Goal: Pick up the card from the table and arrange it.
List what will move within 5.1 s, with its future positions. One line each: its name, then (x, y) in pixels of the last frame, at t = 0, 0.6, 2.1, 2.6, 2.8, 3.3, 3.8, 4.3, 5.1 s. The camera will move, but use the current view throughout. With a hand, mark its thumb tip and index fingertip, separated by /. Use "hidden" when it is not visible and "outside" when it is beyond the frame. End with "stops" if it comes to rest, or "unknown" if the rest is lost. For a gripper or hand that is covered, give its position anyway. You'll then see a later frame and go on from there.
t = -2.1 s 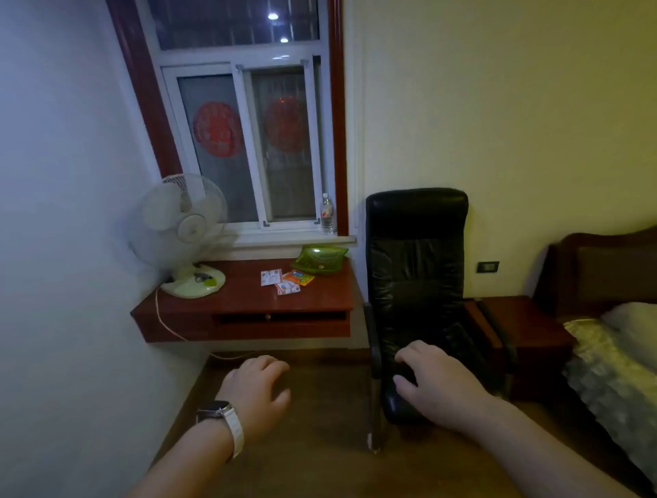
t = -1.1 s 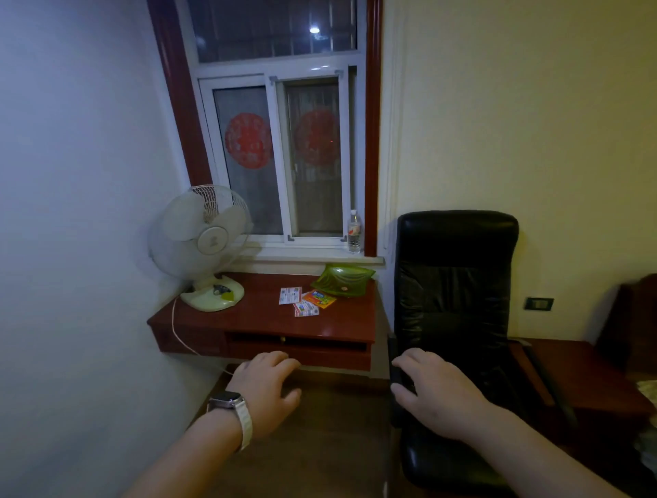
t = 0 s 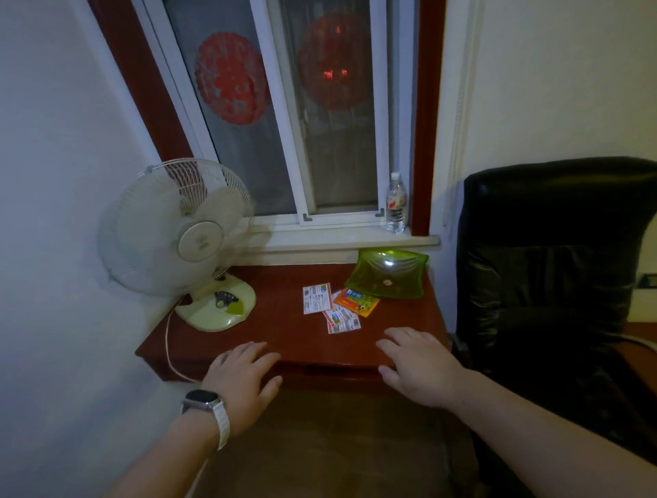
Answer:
orange and white printed card: (356, 302) (356, 302) (346, 293) (330, 289) (316, 281) (294, 297) (282, 307) (278, 308) hidden
white printed card: (317, 298) (317, 298) (317, 298) (317, 298) (317, 298) (317, 298) (317, 300) (313, 301) (288, 292)
left hand: (283, 374)/(284, 346) (317, 306)/(312, 297) (318, 299)/(320, 305) (312, 297)/(316, 300) (309, 291)/(315, 296) (295, 300)/(299, 298) (283, 309)/(287, 305) (278, 309)/(282, 308) (287, 287)/(294, 286)
right hand: (377, 364)/(374, 336) (377, 308)/(372, 294) (353, 308)/(356, 298) (337, 298)/(338, 297) (320, 286)/(321, 287) (300, 293)/(299, 295) (311, 296)/(330, 288) (318, 297)/(321, 289) (296, 280)/(297, 270)

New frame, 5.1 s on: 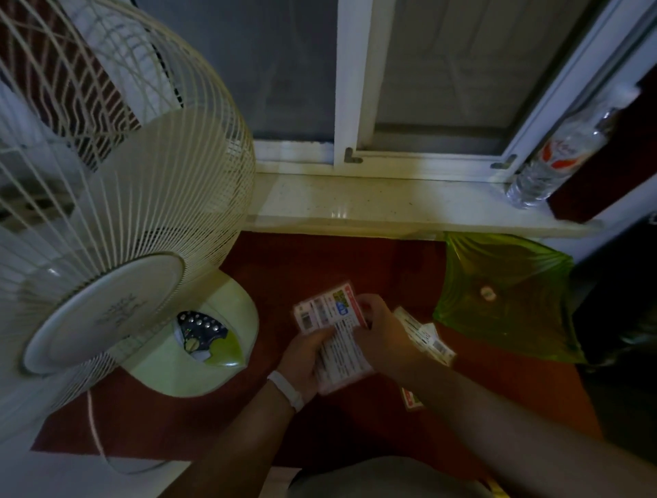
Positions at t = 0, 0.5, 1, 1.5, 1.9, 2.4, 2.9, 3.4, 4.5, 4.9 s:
white printed card: (335, 338) (342, 345) (351, 345) (338, 343) hidden hidden hidden hidden hidden hidden
white printed card: (420, 344) (409, 343) (412, 347) (396, 318) (351, 332) (341, 345) (354, 346) (341, 354) hidden hidden
white printed card: (420, 382) (420, 382) (420, 382) (420, 382) (420, 382) (420, 382) (421, 365) (405, 367) (334, 351) (373, 329)
left hand: (335, 331)/(344, 322) (338, 342)/(344, 333) (346, 341)/(351, 332) (331, 330)/(337, 329) (326, 313)/(347, 315) (338, 332)/(340, 327) (346, 334)/(348, 327) (334, 342)/(339, 336) (335, 333)/(344, 325) (367, 309)/(380, 303)
right hand: (357, 325)/(353, 299) (397, 352)/(412, 326) (406, 366)/(424, 333) (397, 318)/(401, 312) (355, 326)/(360, 314) (369, 342)/(385, 328) (402, 371)/(443, 338) (412, 362)/(409, 353) (349, 338)/(351, 321) (382, 342)/(385, 308)

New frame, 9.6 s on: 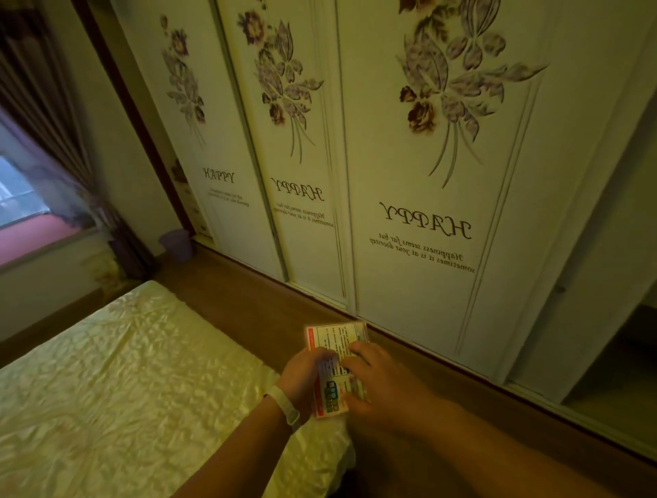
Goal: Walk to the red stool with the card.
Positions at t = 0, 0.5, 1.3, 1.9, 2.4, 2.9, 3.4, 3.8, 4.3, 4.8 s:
white printed card: (338, 369) (358, 281) (307, 223) (249, 217) (233, 197) (197, 196) (153, 193) (137, 191) (130, 174) (109, 179)
left hand: (334, 358)/(344, 350) (353, 273)/(357, 271) (304, 218)/(309, 218) (243, 216)/(245, 217) (227, 195)/(229, 197) (193, 196)/(195, 197) (149, 193)/(152, 194) (134, 191)/(137, 193) (127, 174)/(128, 177) (106, 180)/(108, 182)
right hand: (340, 391)/(336, 350) (365, 290)/(358, 266) (310, 226)/(306, 215) (254, 218)/(245, 212) (238, 196)/(229, 191) (200, 195)/(194, 190) (156, 192)/(149, 188) (142, 189)/(133, 185) (136, 173)/(127, 170) (114, 178)/(105, 175)

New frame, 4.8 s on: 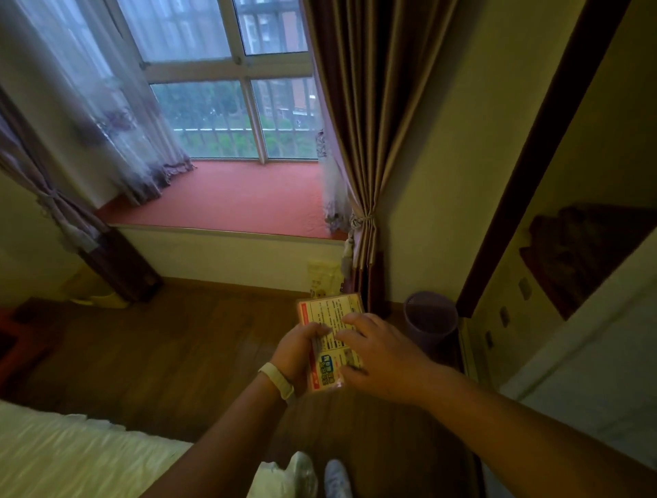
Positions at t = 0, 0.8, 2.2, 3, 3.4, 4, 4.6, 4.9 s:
white printed card: (333, 342) (208, 264) (86, 226) outside outside outside outside outside
left hand: (328, 335)/(336, 325) (203, 262)/(212, 259) (77, 229)/(84, 229) outside outside outside outside outside
right hand: (338, 367)/(332, 327) (218, 270)/(206, 252) (96, 219)/(77, 214) outside outside outside outside outside

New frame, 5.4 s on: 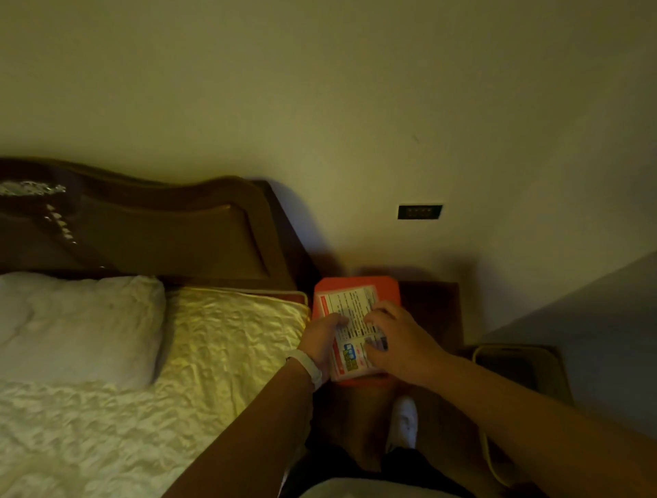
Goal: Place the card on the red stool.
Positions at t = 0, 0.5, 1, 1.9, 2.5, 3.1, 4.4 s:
white printed card: (351, 333) (351, 306) (355, 308) (353, 303) stops
left hand: (346, 324)/(355, 318) (346, 296)/(352, 298) (351, 300)/(353, 298) (341, 299)/(334, 288) (346, 313)/(347, 296) (344, 327)/(341, 308) (343, 296)/(339, 272)
right hand: (364, 343)/(364, 314) (359, 308)/(366, 283) (360, 312)/(363, 292) (357, 309)/(363, 290) (354, 311)/(358, 296) (359, 329)/(360, 309) (355, 290)/(363, 277)

